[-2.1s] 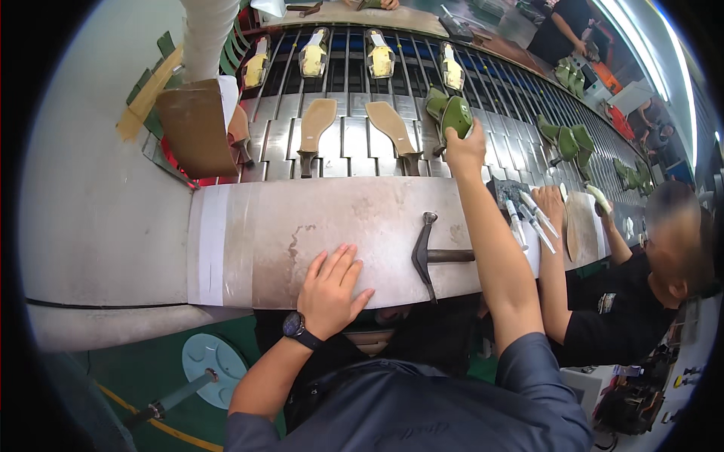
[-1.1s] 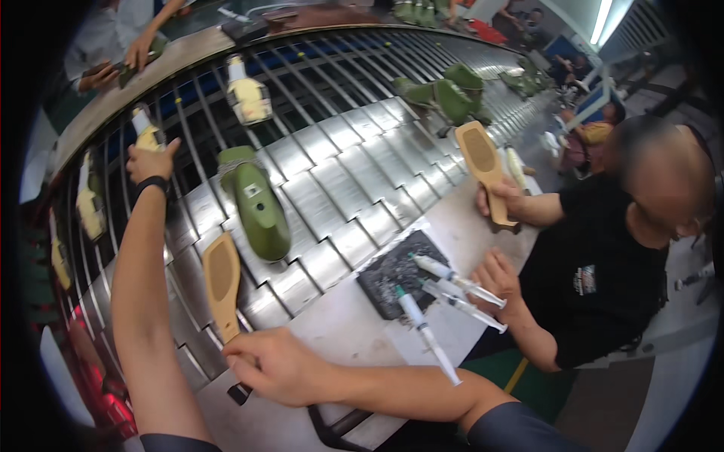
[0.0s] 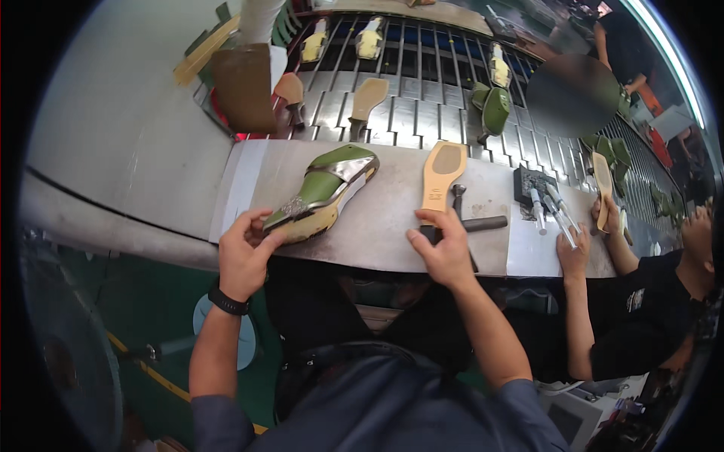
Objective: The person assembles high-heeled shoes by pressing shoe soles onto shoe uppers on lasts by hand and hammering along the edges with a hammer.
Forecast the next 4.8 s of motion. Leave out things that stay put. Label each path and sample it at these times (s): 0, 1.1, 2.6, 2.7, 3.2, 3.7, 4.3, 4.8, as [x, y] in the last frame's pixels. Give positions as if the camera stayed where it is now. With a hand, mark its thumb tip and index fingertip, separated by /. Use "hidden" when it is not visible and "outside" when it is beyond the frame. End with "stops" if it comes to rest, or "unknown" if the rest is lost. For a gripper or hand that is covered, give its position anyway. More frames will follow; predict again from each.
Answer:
tan sole with heel: [440, 184] [430, 182] [422, 272] [432, 276] [373, 274] [351, 271] [349, 280] [367, 273]
silver shoe upper on green last: [326, 192] [318, 178] [319, 196] [328, 208] [329, 202] [298, 223] [297, 231] [302, 253]
left hand: [278, 232]/[271, 208] [278, 106]/[326, 103] [297, 129]/[328, 106] [317, 144]/[348, 120] [310, 189]/[372, 161] [336, 292]/[369, 187] [324, 268]/[364, 192] [330, 268]/[367, 182]
right hand: [410, 232]/[422, 210] [406, 206]/[410, 226] [422, 290]/[416, 289] [423, 293]/[416, 292] [367, 282]/[346, 288] [354, 290]/[331, 281] [350, 293]/[328, 289] [375, 282]/[347, 276]

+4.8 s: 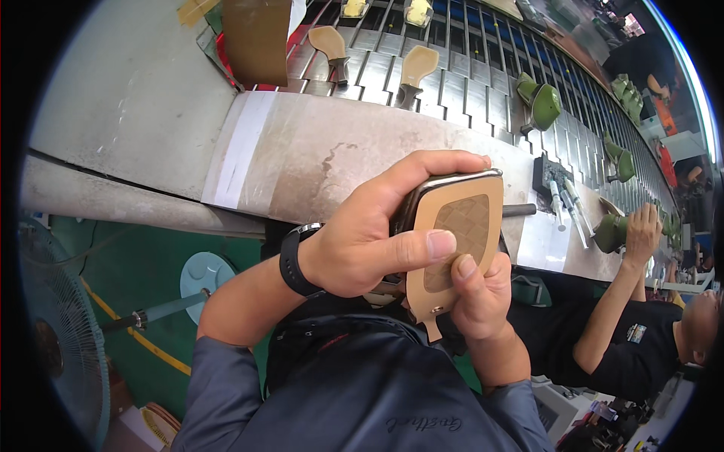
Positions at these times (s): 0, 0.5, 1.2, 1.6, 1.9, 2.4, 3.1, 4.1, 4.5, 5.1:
tan sole with heel: [452, 246] [462, 240] [469, 205] [422, 248] [375, 277] [315, 262] [355, 224] [381, 214] [381, 217] [367, 233]
silver shoe upper on green last: [407, 220] [411, 236] [417, 202] [381, 208] [337, 235] [349, 224] [383, 175] [392, 169] [376, 184] [350, 212]
left hand: [451, 241]/[471, 155] [446, 144]/[480, 149] [439, 153]/[461, 111] [380, 219]/[415, 162] [343, 239]/[351, 217] [293, 201]/[309, 183] [334, 220]/[331, 187] [363, 217]/[369, 186] [432, 156]/[425, 122] [382, 144]/[395, 143]
right hand: [458, 256]/[424, 247] [476, 237]/[436, 228] [481, 185]/[446, 183] [447, 255]/[426, 261] [385, 291]/[398, 303] [350, 276]/[359, 279] [371, 220]/[385, 216] [400, 212]/[412, 205] [461, 215]/[455, 195] [396, 197]/[385, 164]

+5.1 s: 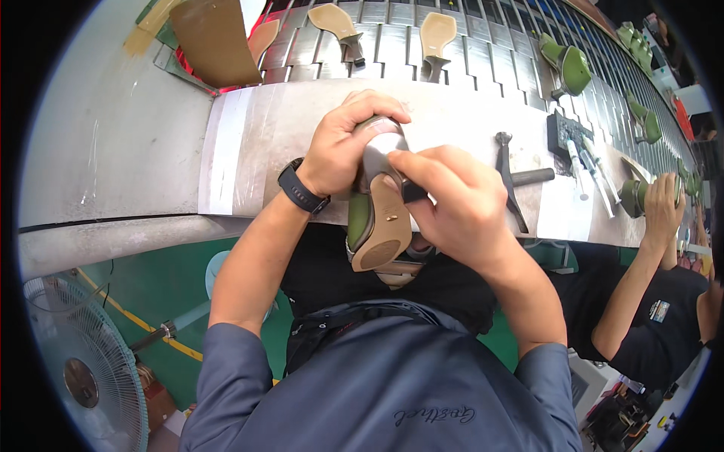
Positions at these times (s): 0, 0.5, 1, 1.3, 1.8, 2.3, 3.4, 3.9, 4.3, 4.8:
tan sole with heel: [387, 223] [379, 216] [378, 201] [380, 187] [419, 181] [420, 181] [421, 181] [421, 190] [422, 187] [422, 180]
silver shoe upper on green last: [365, 201] [357, 199] [353, 191] [357, 189] [386, 178] stops
left hand: [390, 124]/[404, 120] [338, 89]/[396, 124] [374, 95]/[388, 110] [362, 77]/[383, 84] [409, 65]/[423, 86] [419, 74]/[424, 90] [426, 131]/[420, 91] [427, 114]/[426, 90] stops
right hand: [413, 179]/[397, 147] [402, 178]/[385, 145] [393, 136]/[384, 114] [421, 97]/[420, 128] [409, 114]/[419, 119] [406, 115]/[445, 117] [414, 135]/[412, 135] [407, 149]/[431, 160] [410, 157]/[441, 169] [408, 188]/[415, 167]

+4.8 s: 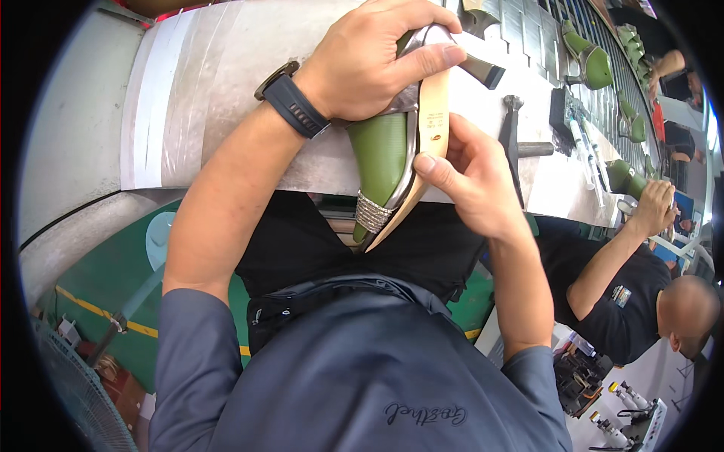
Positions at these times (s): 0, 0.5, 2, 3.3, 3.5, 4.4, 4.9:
tan sole with heel: [431, 141] [416, 82] [376, 169] [397, 153] [401, 150] [444, 135] [452, 120]
silver shoe upper on green last: [384, 138] [396, 116] [373, 127] [378, 118] [377, 116] [413, 108] [425, 106]
dark cobbler's hammer: [516, 149] [516, 149] [516, 149] [516, 149] [516, 149] [508, 146] [488, 185]
left hand: [454, 57]/[452, 29] [363, 57]/[308, 13] [378, 189]/[363, 132] [358, 166]/[358, 132] [355, 174]/[359, 135] [405, 142]/[389, 103] [427, 133]/[451, 45]
right hand: [413, 150]/[413, 120] [426, 96]/[442, 62] [395, 164]/[400, 100] [393, 163]/[400, 91] [391, 160]/[401, 88] [529, 156]/[526, 119] [493, 164]/[496, 132]

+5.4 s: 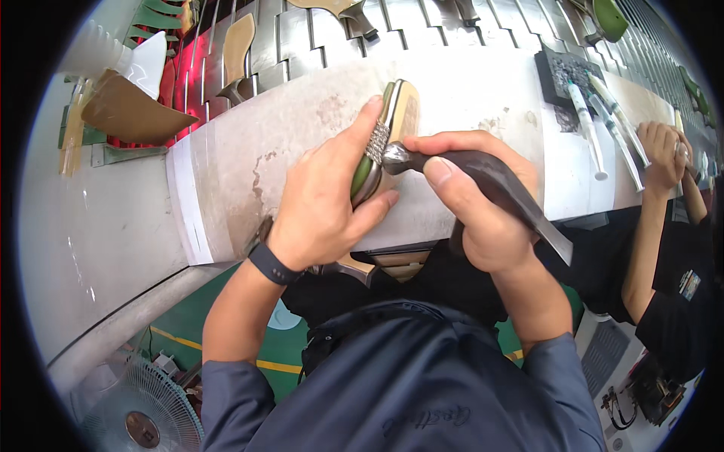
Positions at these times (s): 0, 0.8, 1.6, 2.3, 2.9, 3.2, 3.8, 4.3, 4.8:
tan sole with heel: [398, 133] [402, 131] [391, 174] [371, 208] [368, 206] [371, 202] [401, 133] [365, 144] [372, 203]
silver shoe upper on green last: [365, 169] [371, 171] [354, 178] [355, 179] [352, 179] [356, 175] [377, 161] [334, 143] [335, 211]
dark cobbler's hammer: [481, 181] [453, 198] [402, 272] [374, 288] [373, 289] [366, 288] [460, 176] [487, 86] outside
left hand: [386, 189]/[377, 92] [386, 196]/[378, 94] [339, 180]/[352, 133] [352, 178]/[350, 133] [344, 178]/[346, 136] [347, 176]/[348, 134] [398, 180]/[379, 105] [375, 155]/[353, 80] [402, 228]/[342, 69]
right hand: [431, 163]/[423, 136] [415, 191]/[415, 159] [387, 242]/[393, 215] [368, 269]/[365, 242] [372, 270]/[367, 241] [363, 262]/[351, 237] [423, 165]/[417, 143] [454, 64]/[444, 68] [451, 430]/[470, 359]

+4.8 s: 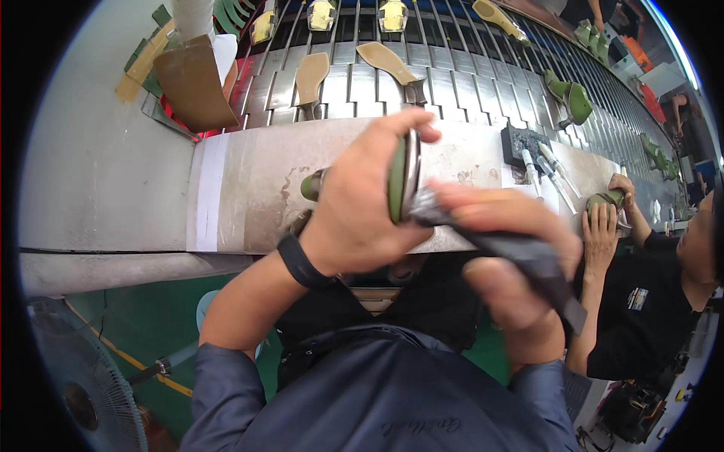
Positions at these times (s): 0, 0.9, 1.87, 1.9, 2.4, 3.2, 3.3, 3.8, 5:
tan sole with heel: [417, 179] [372, 218] [373, 209] [372, 209] [374, 211] [380, 211] [383, 214] [371, 209] [361, 208]
silver shoe upper on green last: [396, 181] [339, 203] [339, 205] [338, 205] [340, 208] [347, 211] [347, 210] [338, 203] [329, 199]
dark cobbler's hammer: [503, 246] [432, 273] [416, 273] [416, 269] [421, 197] [392, 145] [396, 153] [387, 139] [426, 253]
left hand: [425, 201]/[424, 115] [388, 269]/[349, 229] [369, 255]/[359, 241] [369, 256]/[359, 242] [370, 256]/[366, 248] [376, 264]/[372, 255] [376, 261]/[372, 252] [370, 251]/[364, 242] [368, 248]/[354, 225]
right hand: [477, 264]/[479, 201] [417, 259]/[408, 250] [390, 284]/[392, 254] [392, 281]/[393, 251] [398, 207]/[392, 204] [367, 156]/[369, 159] [370, 164]/[372, 168] [358, 151]/[366, 162] [397, 251]/[398, 226]

